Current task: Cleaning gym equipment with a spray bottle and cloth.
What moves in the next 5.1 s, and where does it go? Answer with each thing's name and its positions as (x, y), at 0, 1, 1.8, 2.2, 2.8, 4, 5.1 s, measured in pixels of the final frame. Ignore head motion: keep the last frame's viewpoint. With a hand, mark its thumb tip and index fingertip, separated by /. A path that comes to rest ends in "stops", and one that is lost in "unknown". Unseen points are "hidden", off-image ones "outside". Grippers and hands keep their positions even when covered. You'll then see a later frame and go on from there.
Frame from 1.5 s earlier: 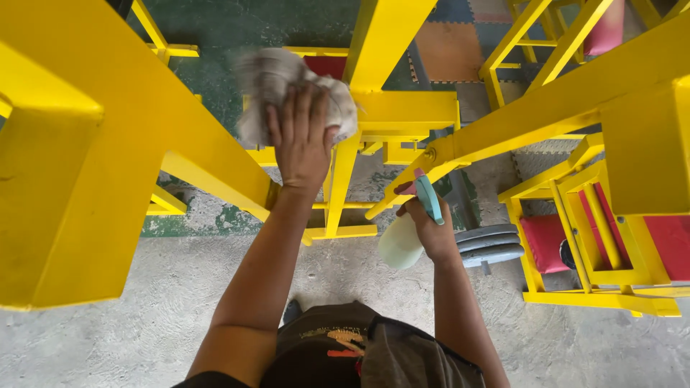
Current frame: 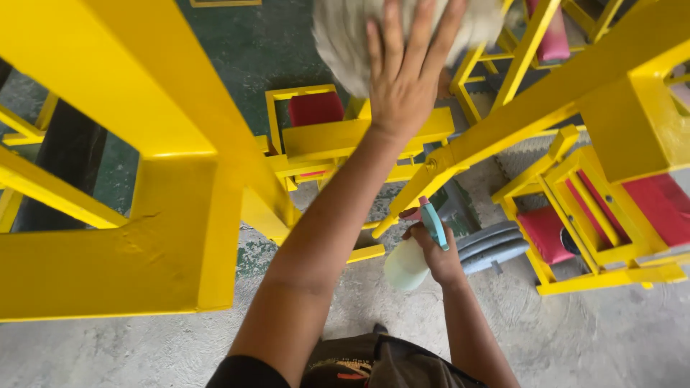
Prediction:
off-white cleaning cloth: (399, 30) hidden (426, 118) (355, 163) (390, 235) (400, 261) (174, 380)
spray bottle with teal trigger head: (416, 251) (460, 234) (476, 248) (459, 251) (420, 255) (381, 299) outside
right hand: (417, 230)/(414, 202) (452, 216)/(439, 200) (470, 231)/(454, 207) (452, 237)/(439, 222) (413, 239)/(410, 209) (406, 242)/(377, 241) (189, 367)/(170, 370)

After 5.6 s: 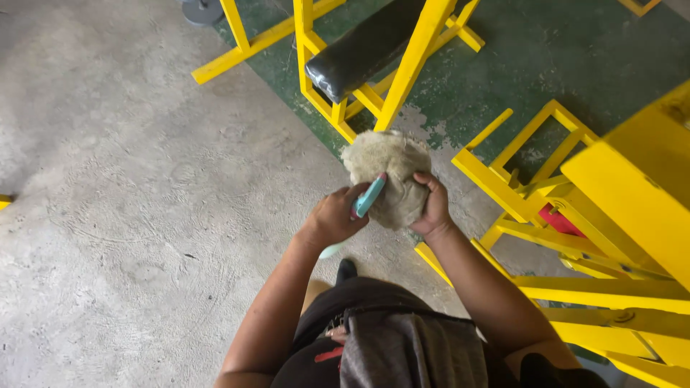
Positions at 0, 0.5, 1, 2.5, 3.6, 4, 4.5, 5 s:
off-white cleaning cloth: (390, 175) (411, 122) (419, 100) (561, 199) (594, 173) (573, 174) (588, 161) (478, 154)
spray bottle with teal trigger head: (350, 219) (361, 143) (376, 90) (525, 124) (515, 107) (508, 110) (503, 100) (478, 102)
left hand: (365, 219)/(369, 184) (375, 147)/(392, 120) (381, 97)/(403, 90) (522, 130)/(548, 127) (514, 115)/(537, 113) (509, 115)/(527, 116) (504, 107)/(523, 106) (477, 108)/(494, 107)
right hand: (417, 175)/(389, 165) (432, 128)/(416, 116) (429, 109)/(423, 99) (533, 187)/(557, 198) (567, 165)/(585, 171) (555, 157)/(575, 156) (574, 159)/(585, 162) (453, 153)/(477, 148)

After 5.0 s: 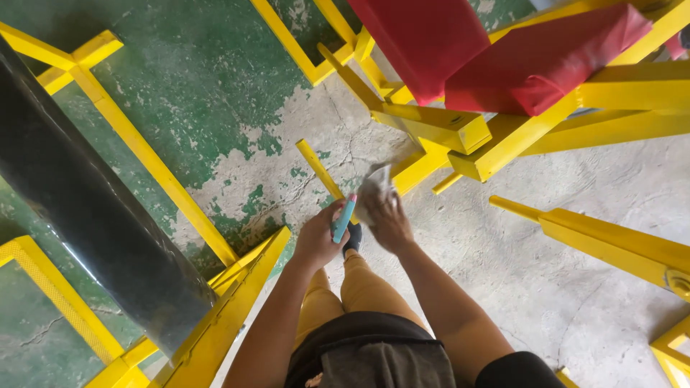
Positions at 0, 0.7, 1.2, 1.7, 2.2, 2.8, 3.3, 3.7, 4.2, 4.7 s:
off-white cleaning cloth: (375, 190) (421, 164) (426, 181) (329, 146) (336, 195) (523, 193) (530, 118) (548, 109) (412, 247) (493, 316)
spray bottle with teal trigger head: (336, 226) (333, 233) (314, 237) (299, 244) (309, 238) (361, 224) (392, 225) (390, 232) (378, 264) (439, 331)
left hand: (347, 230)/(345, 201) (342, 234)/(341, 208) (323, 235)/(321, 210) (310, 241)/(304, 212) (320, 238)/(314, 209) (372, 225)/(375, 196) (406, 232)/(412, 199) (404, 240)/(409, 206) (390, 270)/(402, 240) (454, 343)/(468, 316)
right hand: (368, 221)/(368, 191) (389, 181)/(393, 161) (395, 198)/(399, 175) (321, 187)/(319, 153) (351, 218)/(339, 206) (547, 215)/(545, 198) (488, 132)/(520, 120) (502, 129)/(523, 114) (439, 246)/(424, 232) (516, 344)/(497, 316)

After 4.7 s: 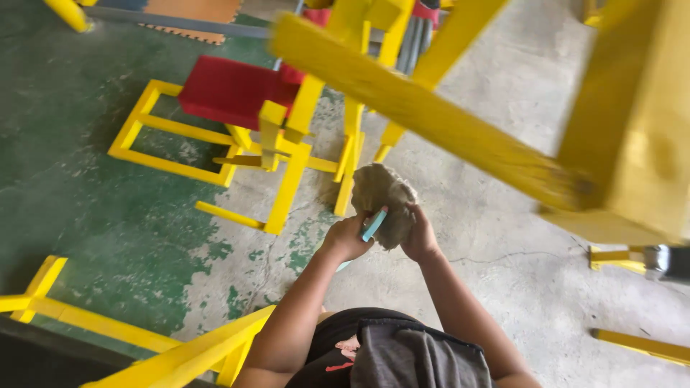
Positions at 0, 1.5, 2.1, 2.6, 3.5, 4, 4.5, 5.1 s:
off-white cleaning cloth: (385, 200) (540, 113) (552, 43) outside outside outside outside outside
spray bottle with teal trigger head: (359, 239) (503, 140) (534, 72) (530, 19) outside outside outside outside
left hand: (373, 237)/(370, 214) (522, 137)/(517, 123) (549, 65)/(537, 53) (538, 3)/outside outside outside outside outside
right hand: (412, 204)/(391, 199) (559, 122)/(542, 115) (567, 51)/(556, 44) outside outside outside outside outside

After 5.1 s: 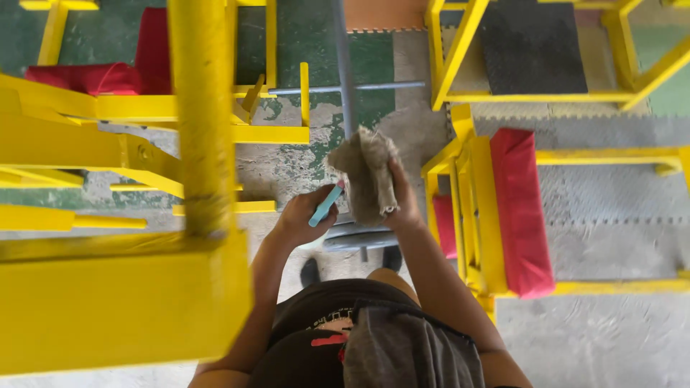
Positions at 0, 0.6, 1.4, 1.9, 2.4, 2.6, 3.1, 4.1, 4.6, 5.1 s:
off-white cleaning cloth: (367, 175) (412, 144) (352, 123) (364, 96) (351, 134) (348, 152) (323, 119) (182, 70) (179, 54) (156, 98)
spray bottle with teal trigger head: (318, 218) (356, 201) (231, 147) (327, 146) (327, 169) (307, 180) (295, 161) (252, 115) stops
left hand: (335, 213)/(340, 190) (365, 186)/(363, 166) (238, 137)/(231, 111) (332, 134)/(326, 113) (336, 159)/(332, 135) (318, 168)/(314, 147) (298, 149)/(286, 128) (255, 105)/(232, 95) (249, 106)/(230, 96) (249, 105)/(228, 97)
right hand: (396, 158)/(368, 147) (435, 124)/(408, 121) (370, 101)/(348, 102) (376, 70)/(356, 80) (361, 111)/(340, 119) (356, 126)/(335, 135) (328, 92)/(313, 102) (201, 96)/(173, 87) (190, 52)/(179, 65) (178, 120)/(148, 115)

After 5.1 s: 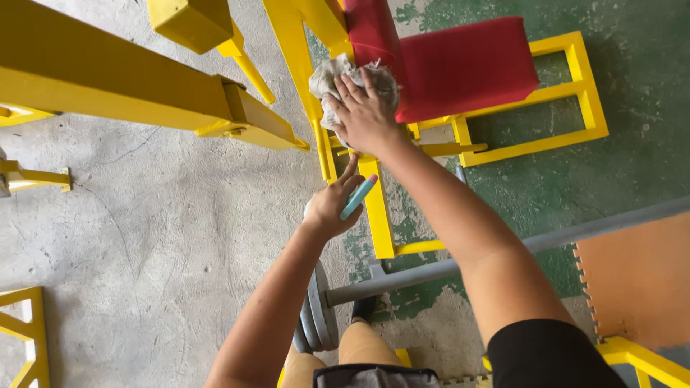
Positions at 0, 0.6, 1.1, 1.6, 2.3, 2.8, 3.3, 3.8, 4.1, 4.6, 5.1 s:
off-white cleaning cloth: (350, 94) (347, 103) (382, 213) (377, 189) (384, 210) (411, 293) (361, 346) outside outside outside outside
spray bottle with teal trigger head: (345, 207) (339, 214) (338, 279) (340, 285) (344, 274) (354, 295) (308, 338) outside outside outside outside
left hand: (358, 207)/(364, 179) (352, 216)/(359, 188) (349, 277)/(355, 253) (351, 284)/(359, 258) (357, 274)/(366, 251) (364, 302)/(382, 280) (319, 355)/(342, 338) outside outside outside outside
right hand: (330, 125)/(328, 90) (340, 115)/(326, 94) (382, 226)/(373, 210) (362, 208)/(363, 178) (371, 235)/(372, 205) (407, 285)/(401, 280) (382, 364)/(376, 331) outside outside outside outside

